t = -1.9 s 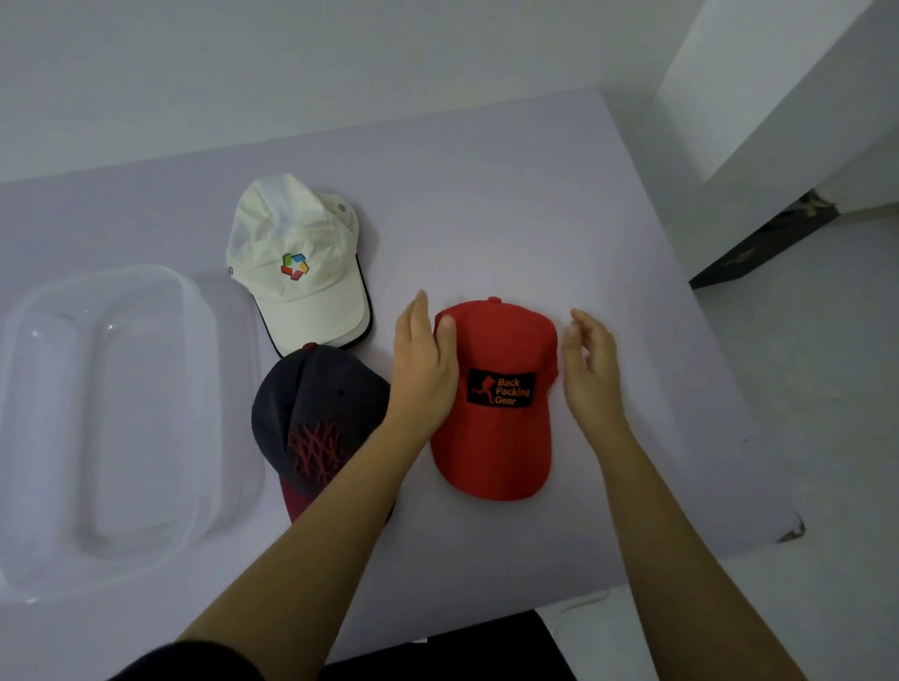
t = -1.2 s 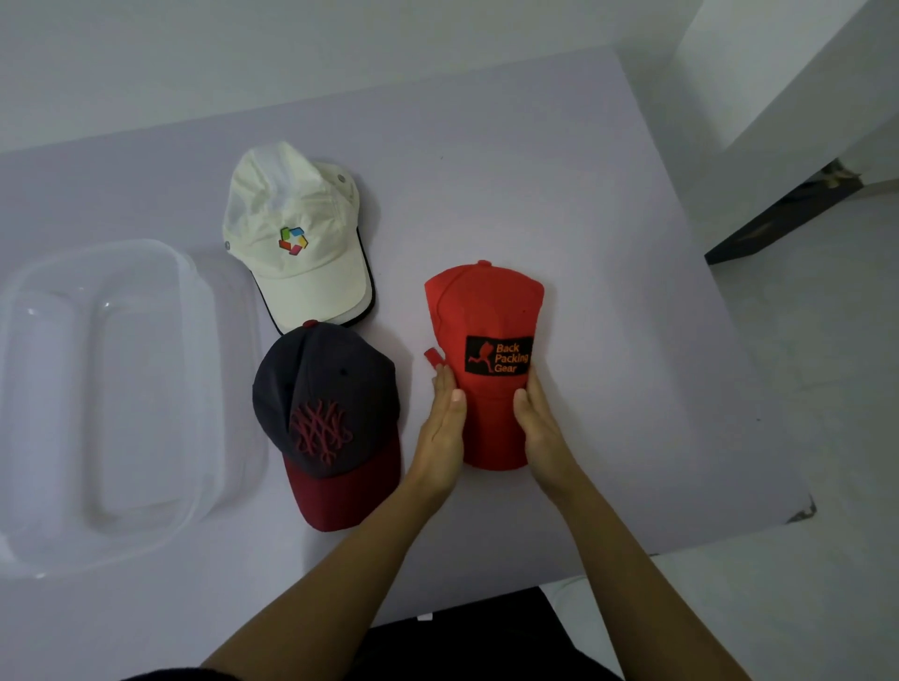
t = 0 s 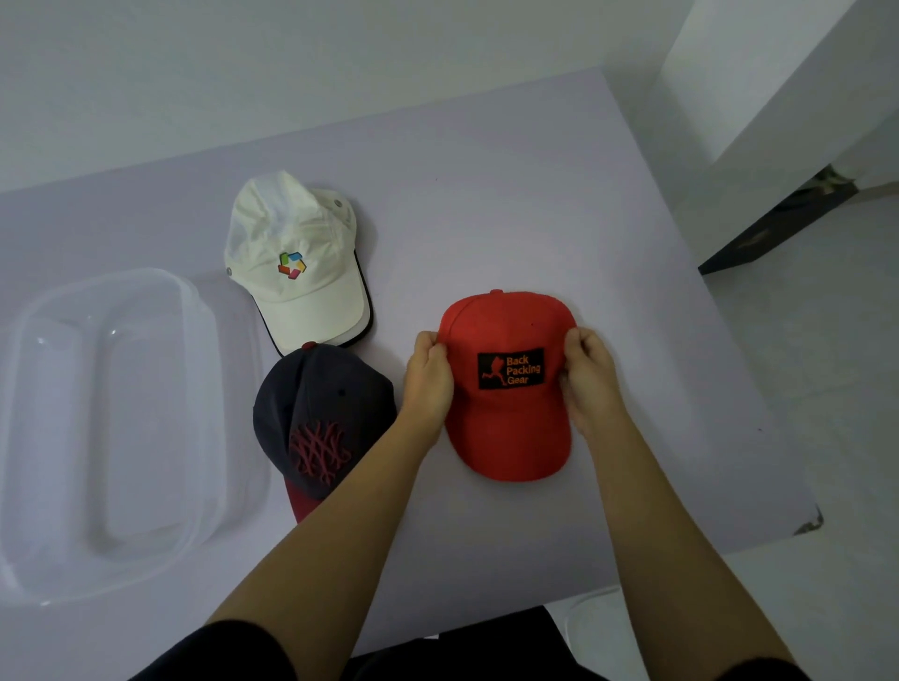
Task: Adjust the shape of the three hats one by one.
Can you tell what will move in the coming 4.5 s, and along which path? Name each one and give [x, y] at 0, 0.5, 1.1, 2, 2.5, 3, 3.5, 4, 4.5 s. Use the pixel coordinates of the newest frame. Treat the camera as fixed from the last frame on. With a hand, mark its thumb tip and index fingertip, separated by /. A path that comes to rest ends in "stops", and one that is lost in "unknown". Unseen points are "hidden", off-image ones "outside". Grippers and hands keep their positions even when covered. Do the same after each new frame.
red cap with black patch: [507, 381] [507, 383] [504, 388] [473, 366] stops
white cap with colorful star logo: [296, 265] [296, 265] [296, 265] [296, 265] [278, 237] [276, 218] [273, 213] [259, 202] [237, 195]
left hand: [438, 348]/[455, 352] [441, 307]/[455, 325] [445, 308]/[445, 323] [235, 265]/[255, 263] [259, 323]/[273, 255] [285, 289]/[262, 238] [275, 282]/[257, 233] [256, 261]/[240, 210] [242, 251]/[223, 214]
right hand: [565, 331]/[553, 338] [563, 308]/[549, 322] [551, 305]/[546, 315] [359, 269]/[347, 254] [344, 328]/[327, 241] [335, 280]/[334, 222] [312, 274]/[309, 232] [301, 261]/[304, 220] [277, 268]/[273, 187]

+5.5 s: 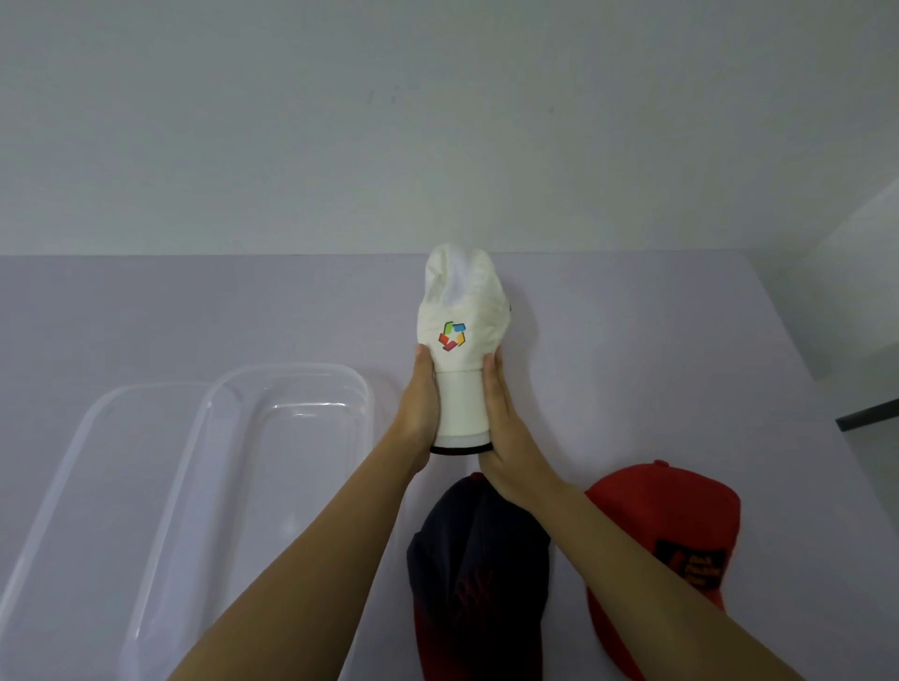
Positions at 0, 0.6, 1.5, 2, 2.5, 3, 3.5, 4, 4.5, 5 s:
white cap with colorful star logo: [461, 347] [464, 354] [478, 356] [494, 341] [477, 359] [470, 343] [466, 404] [462, 406] [469, 401] [467, 393]
left hand: [424, 346]/[466, 351] [435, 313]/[400, 290] [501, 279]/[453, 313] [473, 328]/[465, 354] [440, 376]/[461, 359] [434, 342]/[463, 347] [408, 408]/[420, 420] [435, 360]/[431, 339] [442, 349]/[435, 345] [469, 342]/[464, 342]
right hand: [468, 425]/[487, 351] [503, 422]/[503, 348] [537, 327]/[480, 331] [547, 337]/[498, 333] [525, 342]/[490, 368] [511, 340]/[470, 346] [509, 391]/[499, 429] [509, 361]/[509, 338] [511, 350]/[512, 341] [502, 336]/[503, 345]

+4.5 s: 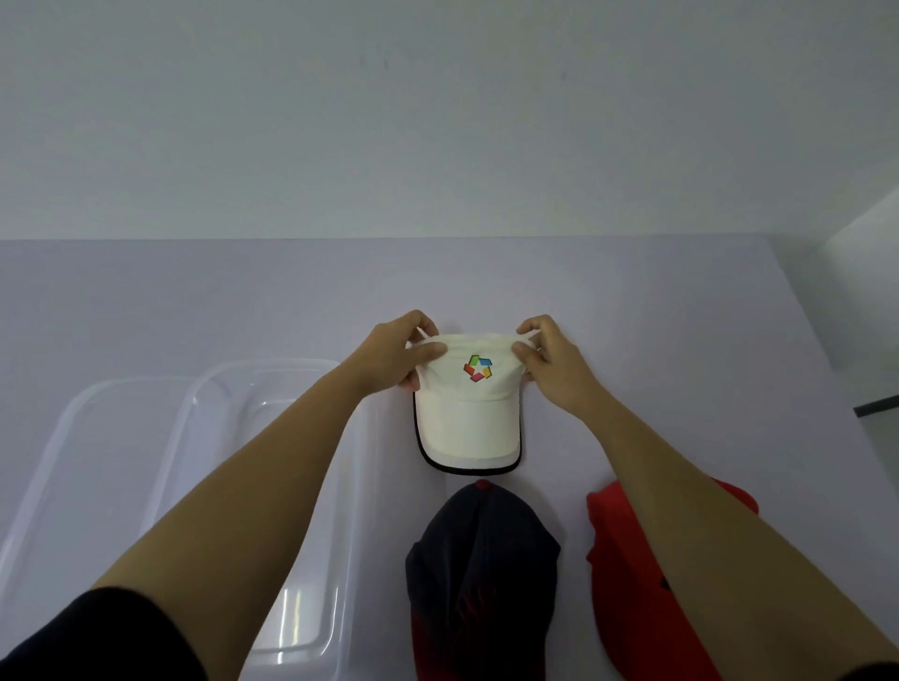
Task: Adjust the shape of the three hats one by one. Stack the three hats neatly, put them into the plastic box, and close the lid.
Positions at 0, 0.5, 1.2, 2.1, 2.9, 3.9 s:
navy cap with maroon brim: [482, 590] [482, 590] [482, 590] [482, 590] [482, 590] [474, 627]
left hand: [442, 343]/[435, 339] [471, 336]/[465, 335] [477, 336]/[469, 334] [432, 340]/[438, 350] [459, 535]/[412, 501] [354, 522]/[403, 536]
right hand: [516, 343]/[517, 334] [506, 329]/[507, 339] [518, 329]/[513, 345] [524, 335]/[517, 337] [536, 528]/[539, 498] [541, 528]/[506, 539]

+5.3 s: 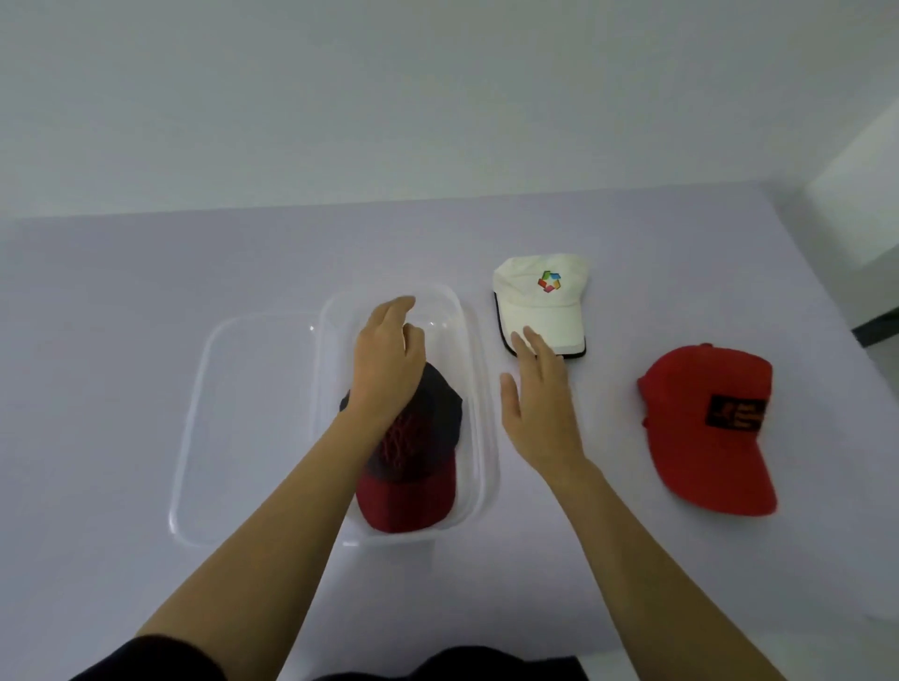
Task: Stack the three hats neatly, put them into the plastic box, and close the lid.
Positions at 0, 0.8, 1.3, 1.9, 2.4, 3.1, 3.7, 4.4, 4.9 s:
red cap with black patch: [712, 424] [689, 434] [688, 434] [389, 289] [345, 245] [411, 353] [407, 344] [408, 352] [415, 349]
left hand: [417, 324]/[421, 296] [730, 397]/[688, 366] [709, 390]/[706, 391] [364, 253]/[374, 252] [315, 230]/[327, 226] [399, 371]/[400, 380] [373, 340]/[370, 315] [385, 355]/[379, 337] [396, 365]/[402, 342]
right hand: [517, 373]/[527, 335] [699, 448]/[755, 391] [703, 447]/[756, 377] [472, 370]/[488, 320] [380, 469]/[397, 359] [386, 485]/[411, 378] [380, 433]/[425, 343] [394, 418]/[428, 346] [429, 380]/[442, 345]

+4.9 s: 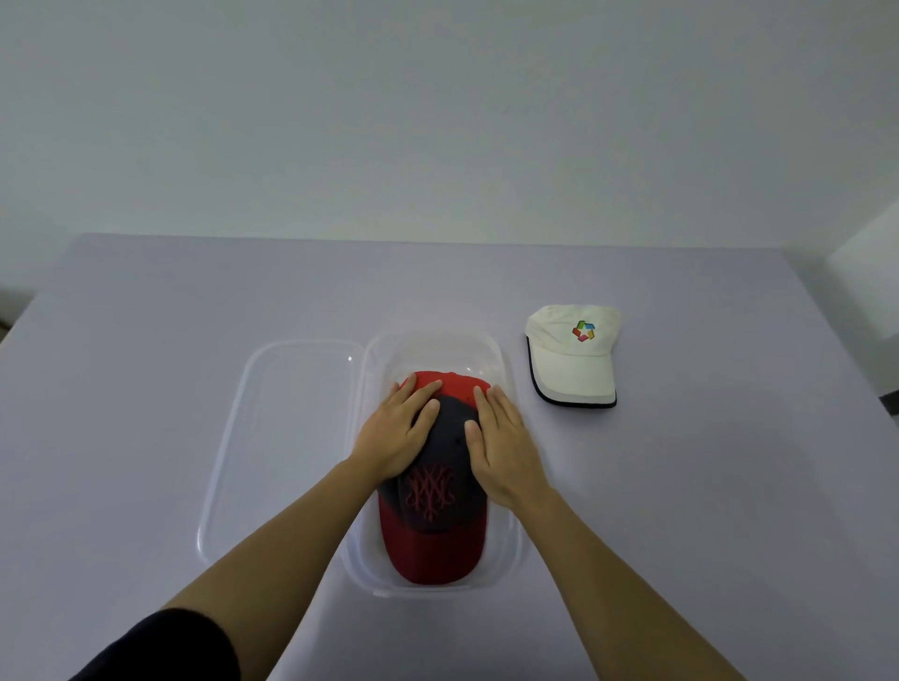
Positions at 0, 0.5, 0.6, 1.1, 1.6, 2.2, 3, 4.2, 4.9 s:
red cap with black patch: [452, 386] [475, 401] [475, 401] [475, 401] [475, 401] [475, 401] [403, 411] [427, 378] [427, 378]
white cap with colorful star logo: [573, 354] [573, 354] [573, 354] [573, 354] [580, 375] [475, 261] [452, 354] [428, 348] [428, 348]
left hand: [435, 401]/[440, 379] [444, 376]/[436, 343] [459, 350]/[450, 316] [581, 332]/[542, 295] [592, 362]/[576, 362] [468, 252]/[440, 254] [436, 360]/[412, 363] [415, 334]/[423, 324] [400, 400]/[381, 370]
right hand: [470, 419]/[480, 384] [502, 406]/[522, 376] [525, 403]/[544, 377] [580, 414]/[633, 391] [577, 409]/[618, 381] [428, 425]/[474, 358] [420, 498]/[419, 397] [486, 345]/[485, 334] [459, 411]/[472, 380]

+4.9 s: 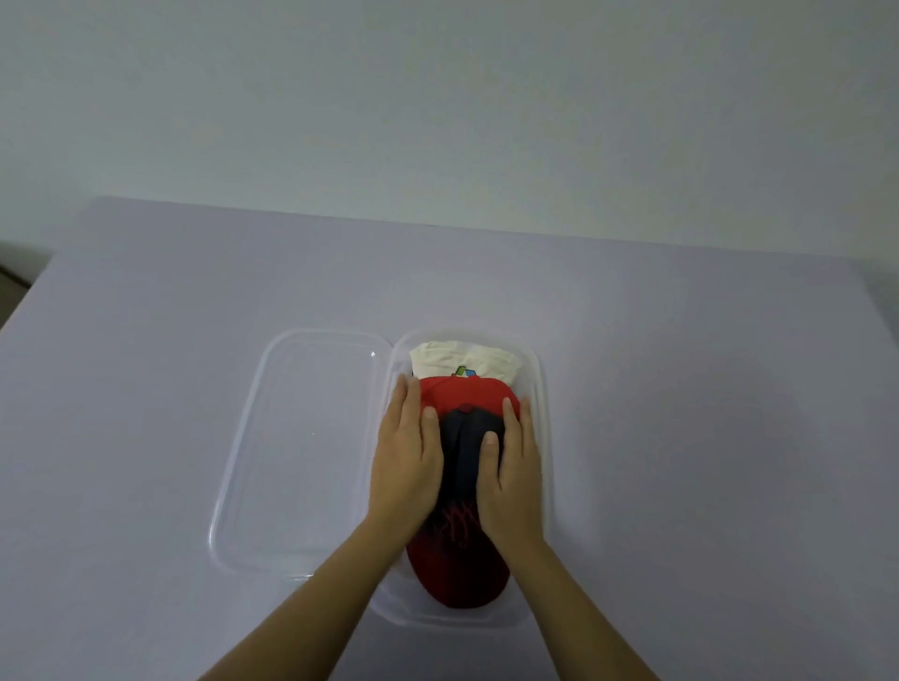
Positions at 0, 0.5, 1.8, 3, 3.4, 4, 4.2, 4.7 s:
clear plastic lid: [302, 449] [302, 449] [406, 408] [462, 470] [464, 466] [462, 472] stops
left hand: [431, 416]/[411, 379] [438, 437]/[419, 400] [324, 402]/[293, 354] [406, 452]/[391, 409] [407, 446]/[396, 402] [431, 367]/[414, 328] [433, 370]/[416, 332] [411, 389]/[381, 348]
right hand: [494, 432]/[509, 395] [490, 432]/[512, 401] [536, 427]/[547, 380] [521, 466]/[553, 430] [527, 457]/[559, 422] [501, 385]/[527, 349] [500, 386]/[526, 348] [542, 403]/[576, 369]

